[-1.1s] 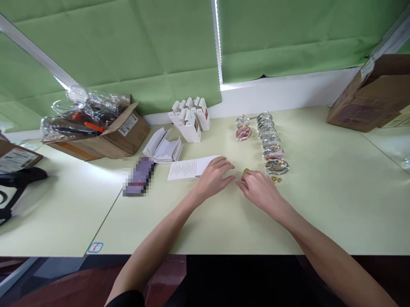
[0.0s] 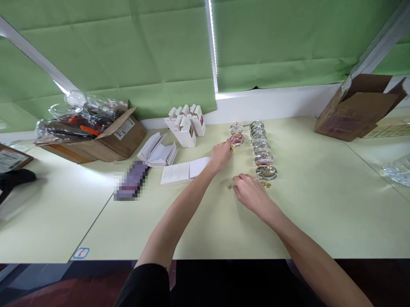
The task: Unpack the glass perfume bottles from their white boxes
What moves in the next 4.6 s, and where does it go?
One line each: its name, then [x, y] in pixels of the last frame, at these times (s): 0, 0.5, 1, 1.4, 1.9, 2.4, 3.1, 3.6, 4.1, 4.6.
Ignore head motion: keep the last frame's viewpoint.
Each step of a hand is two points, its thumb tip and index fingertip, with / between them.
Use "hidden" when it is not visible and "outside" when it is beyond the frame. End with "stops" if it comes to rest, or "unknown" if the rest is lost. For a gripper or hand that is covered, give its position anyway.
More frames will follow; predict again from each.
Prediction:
small gold tag: [230, 187] [230, 164] [230, 148] [234, 147] hidden hidden hidden hidden hidden hidden
white folded paper insert: [199, 166] [199, 166] [199, 166] [199, 166] [199, 166] [199, 166] [210, 160] [218, 154] [206, 158] [186, 144]
white perfume box: [176, 173] [176, 173] [176, 173] [176, 173] [176, 173] [176, 173] [185, 173] [192, 179] stops
left hand: [229, 149]/[230, 145] [222, 155]/[221, 151] [232, 163]/[233, 154] [232, 159]/[234, 153] [231, 158]/[235, 149] [218, 152]/[216, 142] [213, 179]/[207, 153] [213, 168]/[209, 153] [200, 158]/[205, 160] [184, 144]/[188, 152]
right hand: [237, 184]/[236, 187] [240, 167]/[237, 169] [241, 150]/[239, 150] [240, 149]/[238, 149] [239, 146]/[238, 144] [237, 145]/[236, 145] [216, 153]/[221, 155] [230, 140]/[236, 143] [218, 136]/[223, 146] [209, 156]/[209, 162]

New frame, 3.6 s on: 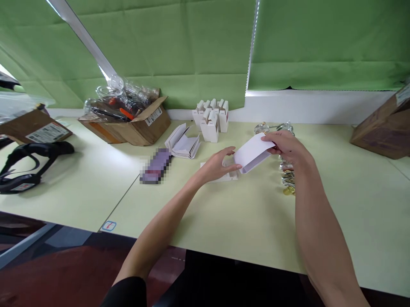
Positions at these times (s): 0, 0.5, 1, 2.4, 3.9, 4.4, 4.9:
white folded paper insert: [254, 152] [240, 154] [218, 137] [176, 131] [179, 133] [179, 137] [183, 139]
white perfume box: [224, 174] [224, 174] [224, 174] [224, 174] [224, 174] [212, 171] [227, 148]
left hand: [240, 166]/[236, 150] [227, 153]/[231, 156] [214, 138]/[215, 146] [159, 131]/[163, 136] [180, 140]/[178, 137] [199, 137]/[201, 138] [234, 165]/[217, 136]
right hand: [261, 140]/[269, 143] [251, 133]/[255, 144] [235, 152]/[234, 159] [238, 156]/[237, 160] [235, 160]/[239, 165] [235, 173]/[238, 174] [238, 137]/[237, 142]

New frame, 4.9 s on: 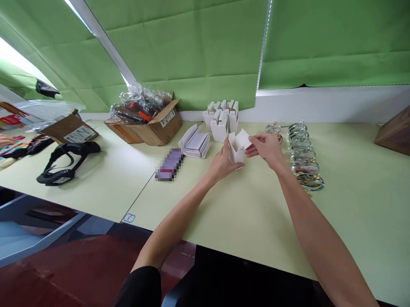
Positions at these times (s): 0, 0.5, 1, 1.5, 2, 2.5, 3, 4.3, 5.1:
white perfume box: [237, 148] [235, 143] [225, 132] [224, 131] [224, 131] [224, 131] [224, 131] [226, 128] [246, 162]
left hand: [244, 165]/[227, 136] [236, 157]/[233, 153] [233, 143]/[228, 145] [233, 145]/[230, 152] [234, 156]/[231, 162] [234, 156]/[232, 161] [234, 156]/[231, 162] [230, 130]/[231, 128] [258, 167]/[254, 174]
right hand: [248, 137]/[248, 142] [235, 158]/[234, 158] [240, 158]/[240, 164] [240, 158]/[240, 163] [239, 157]/[240, 163] [239, 157]/[240, 163] [252, 173]/[257, 181] [255, 178]/[257, 184] [250, 181]/[255, 170]

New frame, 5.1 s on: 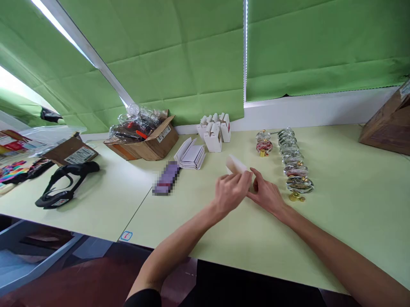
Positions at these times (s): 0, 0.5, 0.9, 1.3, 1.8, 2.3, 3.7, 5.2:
white folded paper insert: [189, 152] [189, 152] [189, 152] [189, 151] [191, 151] [190, 149] [216, 161] [261, 175]
white perfume box: [240, 170] [242, 172] [242, 173] [242, 172] [241, 172] [241, 173] hidden [236, 162]
left hand: [248, 175]/[245, 181] [215, 154]/[214, 155] [196, 158]/[195, 156] [188, 158]/[187, 155] [196, 163]/[193, 159] [192, 158]/[194, 158] [188, 156]/[189, 160] [264, 231]/[247, 176]
right hand: [245, 188]/[249, 177] [245, 186]/[250, 186] [248, 190]/[249, 187] [248, 190]/[249, 187] [248, 190]/[249, 188] [248, 190]/[249, 188] [242, 208]/[239, 201] [250, 198]/[253, 195]

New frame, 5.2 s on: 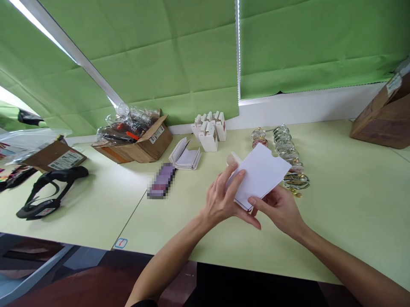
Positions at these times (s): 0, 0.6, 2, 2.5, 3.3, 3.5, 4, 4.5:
white folded paper insert: [259, 175] [276, 156] [270, 163] [265, 167] [251, 178] [246, 181] stops
white perfume box: [233, 161] [233, 161] [245, 187] [246, 187] [247, 184] [245, 185] [247, 187] [247, 187]
left hand: [263, 230]/[245, 176] [235, 181]/[234, 161] [247, 189]/[241, 170] [247, 190]/[242, 171] [248, 190]/[240, 170] [248, 190]/[241, 177] [246, 191]/[243, 179] [241, 188]/[242, 180]
right hand: [249, 198]/[252, 195] [266, 175]/[267, 174] [260, 176]/[277, 188] [263, 171]/[271, 176] [262, 179]/[258, 176] [258, 186]/[255, 184] [259, 185]/[251, 185] [259, 189]/[250, 188]

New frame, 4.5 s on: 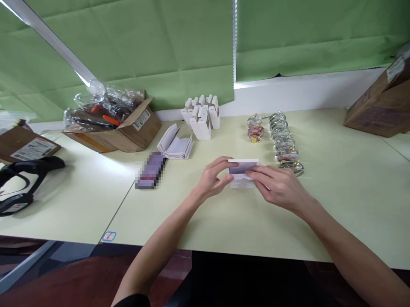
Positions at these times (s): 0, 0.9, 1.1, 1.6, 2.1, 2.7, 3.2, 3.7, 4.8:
pink glass perfume bottle: [256, 132] [256, 132] [256, 132] [255, 131] [253, 131] [240, 169] [239, 171] [239, 171] [235, 171]
white folded paper insert: [242, 169] [244, 169] [243, 167] [221, 146] stops
white perfume box: [243, 177] [244, 175] [243, 174] [223, 155] [220, 151] stops
left hand: [237, 178]/[238, 169] [244, 190]/[242, 165] [239, 180]/[241, 163] [223, 160]/[210, 135] [223, 159]/[203, 133] [243, 176]/[237, 163] [242, 176]/[239, 169] stops
right hand: [256, 178]/[246, 177] [274, 136]/[271, 131] [265, 135]/[264, 126] [258, 134]/[257, 131] [257, 132]/[261, 132] [243, 174]/[247, 172] [263, 141]/[260, 139] [258, 142]/[256, 140] [247, 165]/[253, 173]

